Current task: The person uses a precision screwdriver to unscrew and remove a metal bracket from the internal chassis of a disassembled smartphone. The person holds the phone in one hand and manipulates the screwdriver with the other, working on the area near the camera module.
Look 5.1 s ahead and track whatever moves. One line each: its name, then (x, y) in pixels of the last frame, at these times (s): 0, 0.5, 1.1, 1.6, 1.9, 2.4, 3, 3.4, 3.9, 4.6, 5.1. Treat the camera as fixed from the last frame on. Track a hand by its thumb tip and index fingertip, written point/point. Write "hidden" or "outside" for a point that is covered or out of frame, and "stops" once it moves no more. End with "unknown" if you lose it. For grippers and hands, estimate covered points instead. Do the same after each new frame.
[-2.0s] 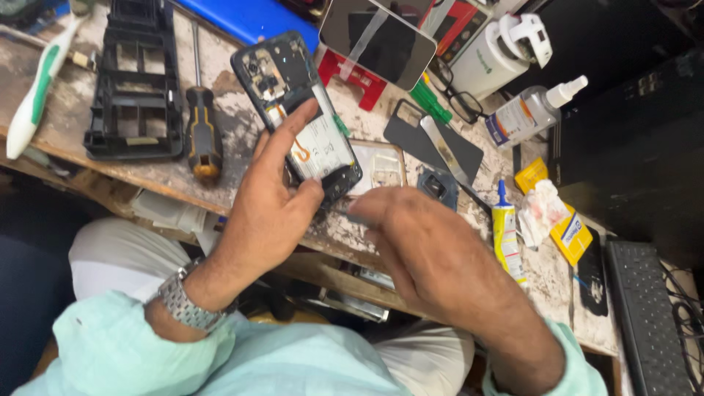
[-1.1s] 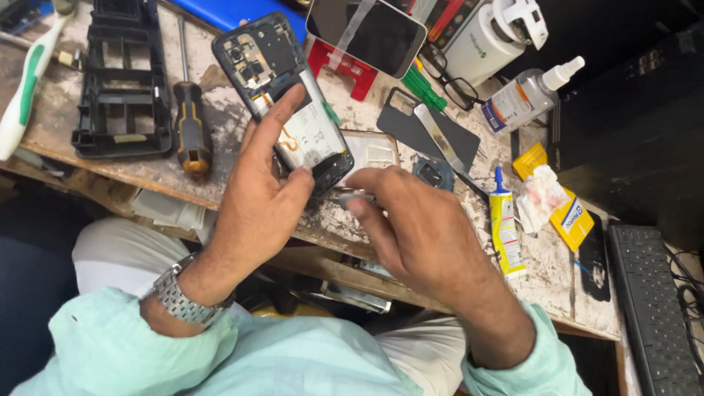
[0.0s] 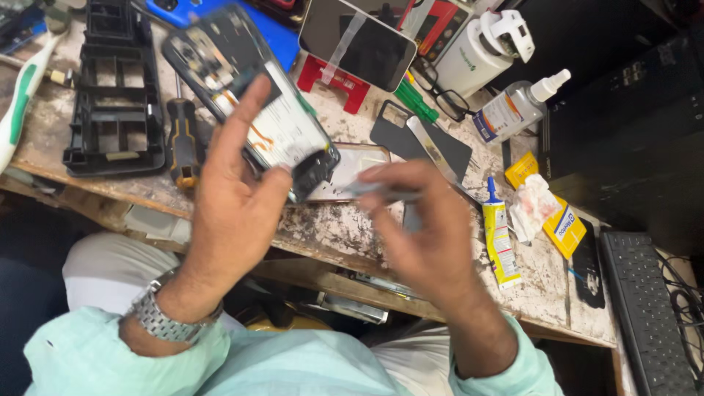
opened smartphone with exposed battery: (253, 106) (241, 128) (278, 146) (284, 152) (285, 153) (288, 156) (273, 134) (271, 133) (271, 140) (283, 150) (268, 132)
silver precision screwdriver: (381, 191) (378, 185) (380, 184) (371, 186) (367, 188) (373, 186) (334, 225) (320, 227) (371, 188) (363, 186) (357, 208)
left hand: (279, 172)/(259, 87) (260, 153)/(258, 113) (301, 172)/(307, 156) (303, 175)/(309, 167) (304, 177)/(310, 166) (303, 177)/(308, 143) (280, 182)/(280, 110) (280, 184)/(281, 110) (286, 167)/(299, 146) (289, 169)/(299, 164) (280, 179)/(279, 120)
right hand: (361, 202)/(371, 178) (371, 187)/(384, 170) (372, 192)/(395, 172) (362, 193)/(380, 174) (361, 197)/(377, 177) (367, 193)/(385, 178) (335, 232)/(344, 219) (326, 239)/(327, 225) (371, 197)/(399, 178) (359, 194)/(382, 175) (354, 217)/(372, 202)

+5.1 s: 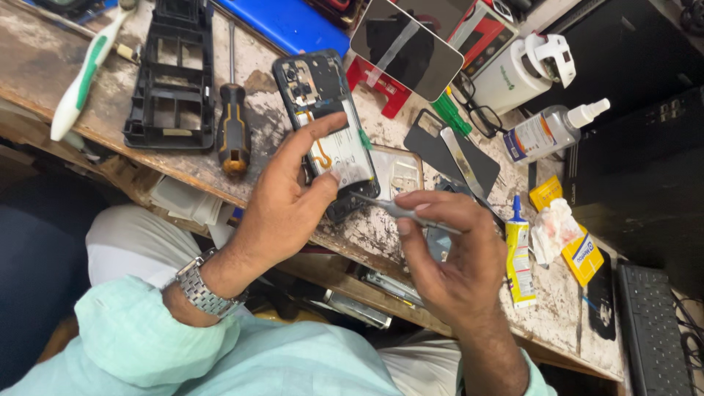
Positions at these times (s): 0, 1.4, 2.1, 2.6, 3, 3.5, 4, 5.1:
opened smartphone with exposed battery: (327, 132) (320, 127) (319, 127) (327, 122) (325, 123) (321, 119) (295, 111) (340, 154)
silver precision screwdriver: (407, 213) hidden hidden (370, 207) (365, 214) (405, 202) (439, 192) (426, 192)
left hand: (332, 177)/(338, 121) (332, 173)/(329, 106) (327, 174)/(330, 108) (333, 173)/(336, 108) (333, 177)/(334, 111) (330, 174)/(326, 106) (307, 158)/(299, 101) (359, 179)/(363, 169)
right hand: (401, 221)/(425, 209) (381, 241)/(361, 214) (375, 236)/(370, 213) (363, 220)/(366, 195) (357, 226)/(363, 198) (357, 238)/(353, 202) (431, 194)/(450, 181) (423, 195)/(454, 182)

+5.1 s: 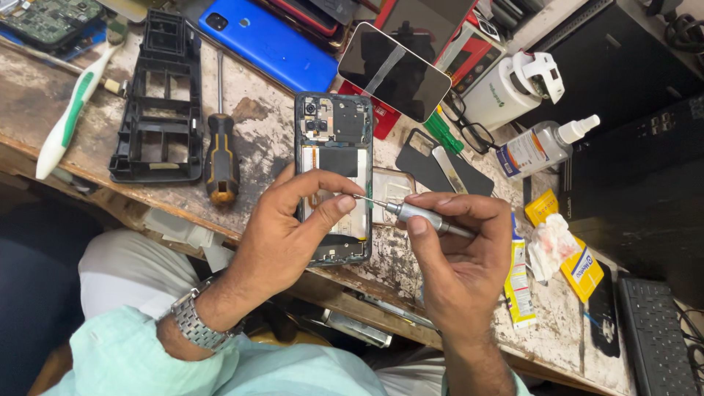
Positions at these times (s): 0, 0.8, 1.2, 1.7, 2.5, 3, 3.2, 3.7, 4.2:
opened smartphone with exposed battery: (333, 178) (335, 180) (355, 200) (358, 205) (357, 203) (353, 199) (353, 199) (355, 200) (351, 197)
silver precision screwdriver: (420, 217) (419, 221) (441, 210) (428, 197) (411, 191) (420, 195) (420, 193) (416, 182) (412, 172)
left hand: (353, 204)/(357, 193) (350, 199)/(356, 188) (346, 220)/(371, 199) (348, 224)/(376, 205) (349, 223)/(372, 206) (349, 220)/(373, 201) (347, 219)/(371, 200) (353, 217)/(375, 200) (349, 214)/(369, 200)
right hand: (418, 220)/(449, 206) (411, 227)/(445, 214) (432, 217)/(465, 206) (417, 199)/(447, 194) (406, 203)/(421, 174) (399, 209)/(406, 180) (399, 209)/(406, 177) (397, 183)/(405, 159) (402, 180)/(406, 145)

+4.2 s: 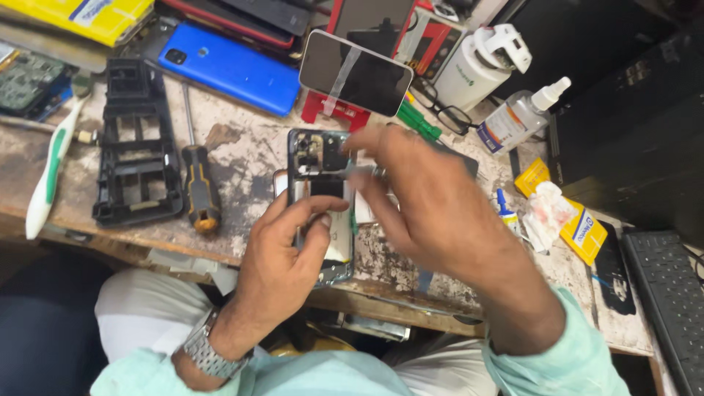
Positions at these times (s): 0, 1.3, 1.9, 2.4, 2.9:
opened smartphone with exposed battery: (321, 205) (278, 192) (283, 191) (296, 199) (297, 197)
silver precision screwdriver: (365, 173) (401, 210) (375, 185) (379, 213) (370, 220)
left hand: (322, 221)/(340, 204) (280, 205)/(282, 189) (285, 201)/(292, 184) (314, 209)/(317, 197) (309, 207)/(313, 200)
right hand: (358, 182)/(354, 148) (392, 214)/(410, 194) (365, 187)/(376, 168) (373, 223)/(398, 199) (365, 230)/(390, 210)

